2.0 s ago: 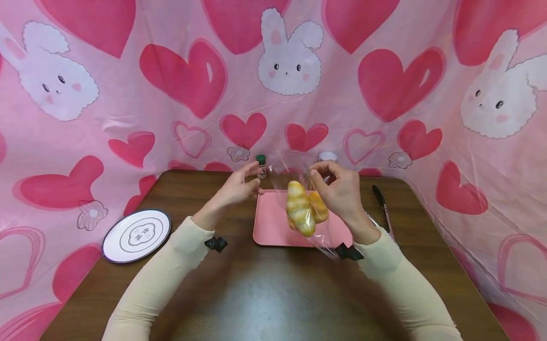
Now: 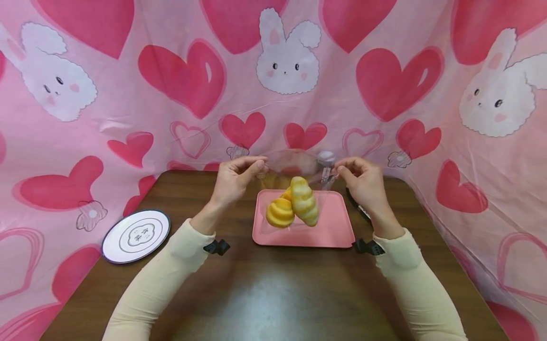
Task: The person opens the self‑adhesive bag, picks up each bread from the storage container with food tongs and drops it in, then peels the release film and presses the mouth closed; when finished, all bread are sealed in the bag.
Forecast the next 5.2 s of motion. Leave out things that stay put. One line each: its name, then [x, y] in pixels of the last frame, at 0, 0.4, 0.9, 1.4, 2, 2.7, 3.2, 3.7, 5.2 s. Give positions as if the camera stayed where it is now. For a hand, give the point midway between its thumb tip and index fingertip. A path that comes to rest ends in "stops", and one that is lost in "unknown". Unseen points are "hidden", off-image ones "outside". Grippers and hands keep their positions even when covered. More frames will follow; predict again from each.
clear plastic bag of bread rolls: [295, 195] [285, 197] [268, 204] [271, 210] [273, 212] [274, 213] [273, 213] [271, 212] [264, 204]
thin clear release film strip: hidden hidden hidden hidden hidden hidden hidden [288, 168] [337, 157]
left hand: [264, 162] [267, 160] [270, 164] [275, 169] [279, 174] [281, 177] [282, 176] [278, 174] [251, 163]
right hand: [339, 167] [334, 175] [319, 174] [282, 175] [278, 172] [284, 173] [286, 171] [295, 163] [363, 146]

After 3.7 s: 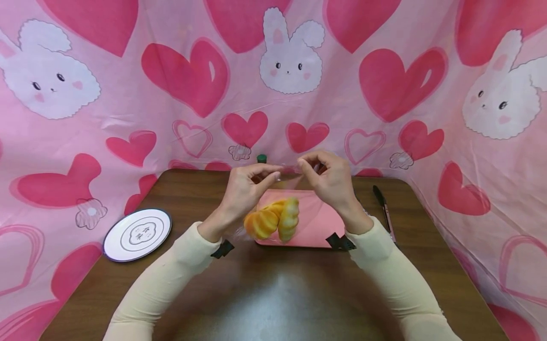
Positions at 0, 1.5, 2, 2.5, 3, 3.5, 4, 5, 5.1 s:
clear plastic bag of bread rolls: [274, 211] [267, 204] [265, 201] [265, 198] [236, 200] [248, 204] [243, 201] [248, 202] [248, 203]
thin clear release film strip: [291, 168] [341, 157] [359, 156] [369, 162] [394, 191] [378, 207] [372, 209] [382, 207] [382, 208]
left hand: [282, 173] [255, 162] [245, 159] [240, 158] [234, 156] [238, 159] stops
right hand: [299, 163] [367, 147] [390, 148] [404, 151] [407, 163] [389, 192] [384, 202] [393, 207] [394, 207]

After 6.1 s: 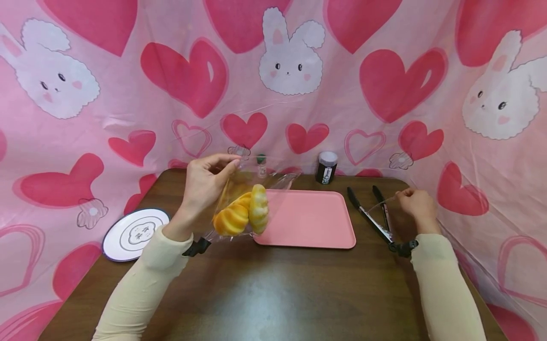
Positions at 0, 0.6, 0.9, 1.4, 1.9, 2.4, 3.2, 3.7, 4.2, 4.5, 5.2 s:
clear plastic bag of bread rolls: [247, 203] [250, 203] [252, 203] [255, 204] [254, 205] [270, 203] [281, 201] [278, 202] [280, 201] [284, 203] [285, 208]
left hand: [238, 160] [240, 161] [243, 160] [246, 161] [247, 165] [251, 171] [253, 174] [256, 173] [246, 170] [245, 172] [239, 180]
right hand: [404, 195] [384, 183] [352, 184] [313, 191] [295, 190] [309, 182] [319, 175] [315, 180] [322, 174] [327, 176] [334, 184]

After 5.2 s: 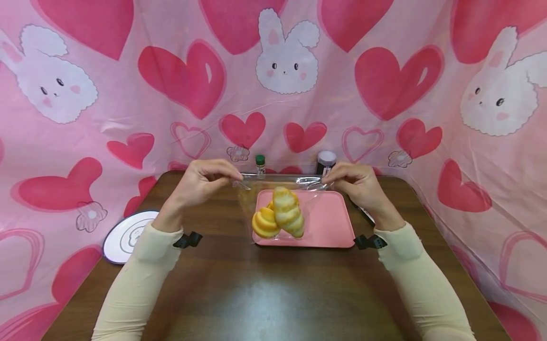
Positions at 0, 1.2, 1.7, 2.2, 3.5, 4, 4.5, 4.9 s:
clear plastic bag of bread rolls: [281, 207] [292, 204] [303, 206] [304, 212] [306, 207] [297, 205] [281, 201] [256, 206]
left hand: [235, 180] [245, 187] [270, 187] [303, 184] [264, 202] [251, 194] [237, 178] [217, 178]
right hand: [329, 183] [319, 173] [316, 174] [313, 181] [332, 168] [330, 169] [317, 172] [293, 180]

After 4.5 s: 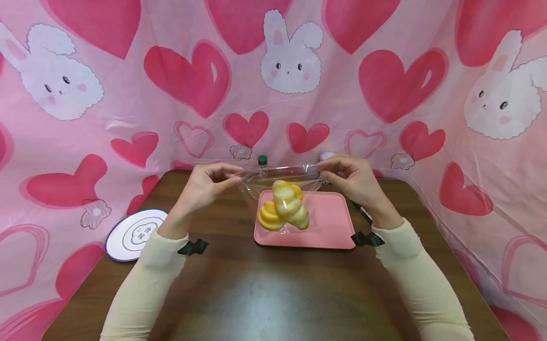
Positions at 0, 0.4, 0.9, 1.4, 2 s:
clear plastic bag of bread rolls: [284, 201] [259, 205] [234, 219] [227, 221] [227, 221]
left hand: [241, 177] [220, 177] [203, 186] [205, 185] [208, 183]
right hand: [320, 172] [296, 180] [271, 194] [269, 200] [277, 204]

